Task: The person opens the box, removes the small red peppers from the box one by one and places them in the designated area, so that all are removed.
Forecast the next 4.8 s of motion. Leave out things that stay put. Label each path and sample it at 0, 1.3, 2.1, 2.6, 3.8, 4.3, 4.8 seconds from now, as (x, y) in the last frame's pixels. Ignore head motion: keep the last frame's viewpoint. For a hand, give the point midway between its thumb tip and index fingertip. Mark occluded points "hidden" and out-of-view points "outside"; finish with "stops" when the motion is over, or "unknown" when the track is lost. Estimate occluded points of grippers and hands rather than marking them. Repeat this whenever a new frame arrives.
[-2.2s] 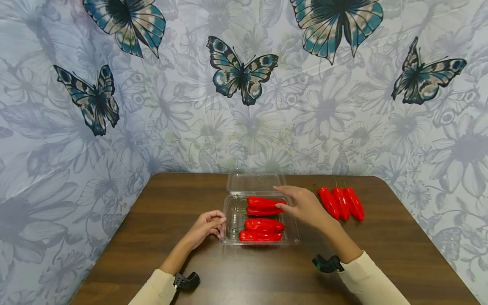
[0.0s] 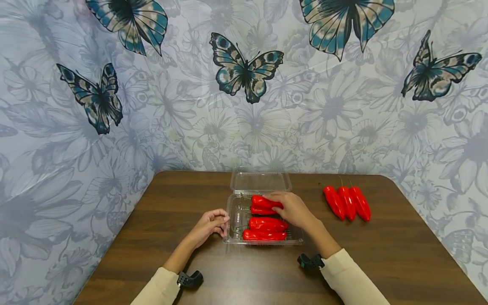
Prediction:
red pepper: (268, 202) (272, 195) (281, 188) (290, 182) (314, 171) (325, 169) (336, 168)
right hand: (268, 204) (273, 198) (282, 191) (292, 184) (318, 174) (330, 172) (340, 170)

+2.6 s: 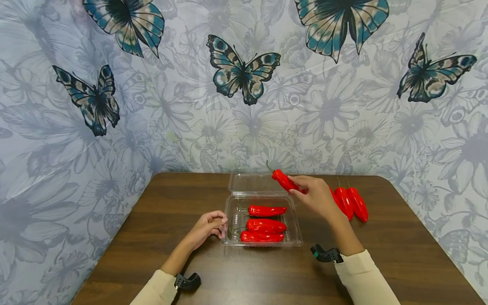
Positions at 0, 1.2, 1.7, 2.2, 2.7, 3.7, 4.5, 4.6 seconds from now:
red pepper: (287, 183) (311, 172) (322, 170) (333, 169) (343, 171) (360, 183) (367, 189) (368, 190)
right hand: (290, 186) (315, 175) (327, 172) (337, 171) (348, 171) (363, 180) (369, 186) (370, 186)

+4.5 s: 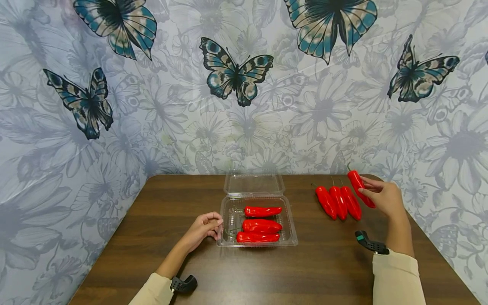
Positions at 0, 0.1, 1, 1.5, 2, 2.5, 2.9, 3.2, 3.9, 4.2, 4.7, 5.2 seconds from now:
red pepper: (360, 187) (361, 188) (365, 199) (364, 202) (365, 202) (365, 202) (366, 203) stops
right hand: (362, 184) (362, 185) (368, 196) (367, 199) (368, 199) (369, 199) (371, 199) (374, 198) (376, 182) (366, 177) (344, 173) (322, 173)

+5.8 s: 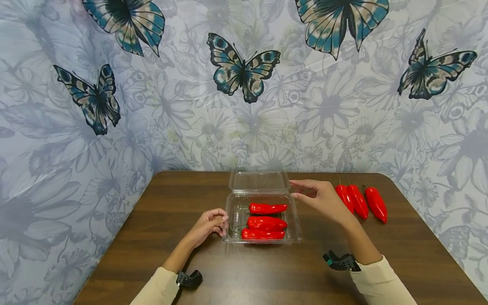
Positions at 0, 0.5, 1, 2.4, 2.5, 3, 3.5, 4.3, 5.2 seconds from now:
right hand: (292, 191) (271, 210) (260, 227) (260, 235) (260, 234) (260, 234) (260, 234) (259, 231) (259, 228)

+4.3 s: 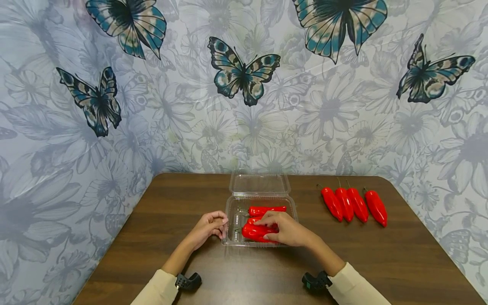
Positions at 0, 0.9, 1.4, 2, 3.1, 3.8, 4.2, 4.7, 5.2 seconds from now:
red pepper: (260, 234) (260, 231) (264, 222) (277, 218) (308, 210) (335, 195) (351, 190) (367, 188) (376, 185)
right hand: (259, 233) (259, 230) (262, 221) (274, 216) (308, 208) (338, 193) (354, 188) (371, 184) (381, 182)

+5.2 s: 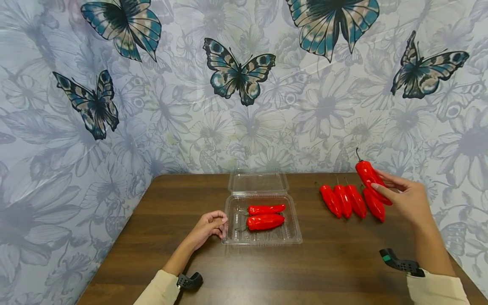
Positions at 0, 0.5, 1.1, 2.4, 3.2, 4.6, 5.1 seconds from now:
red pepper: (372, 181) (377, 184) (384, 185) (393, 196) (392, 204) (392, 210) (396, 210)
right hand: (378, 178) (383, 179) (390, 181) (397, 192) (397, 201) (400, 204) (404, 202)

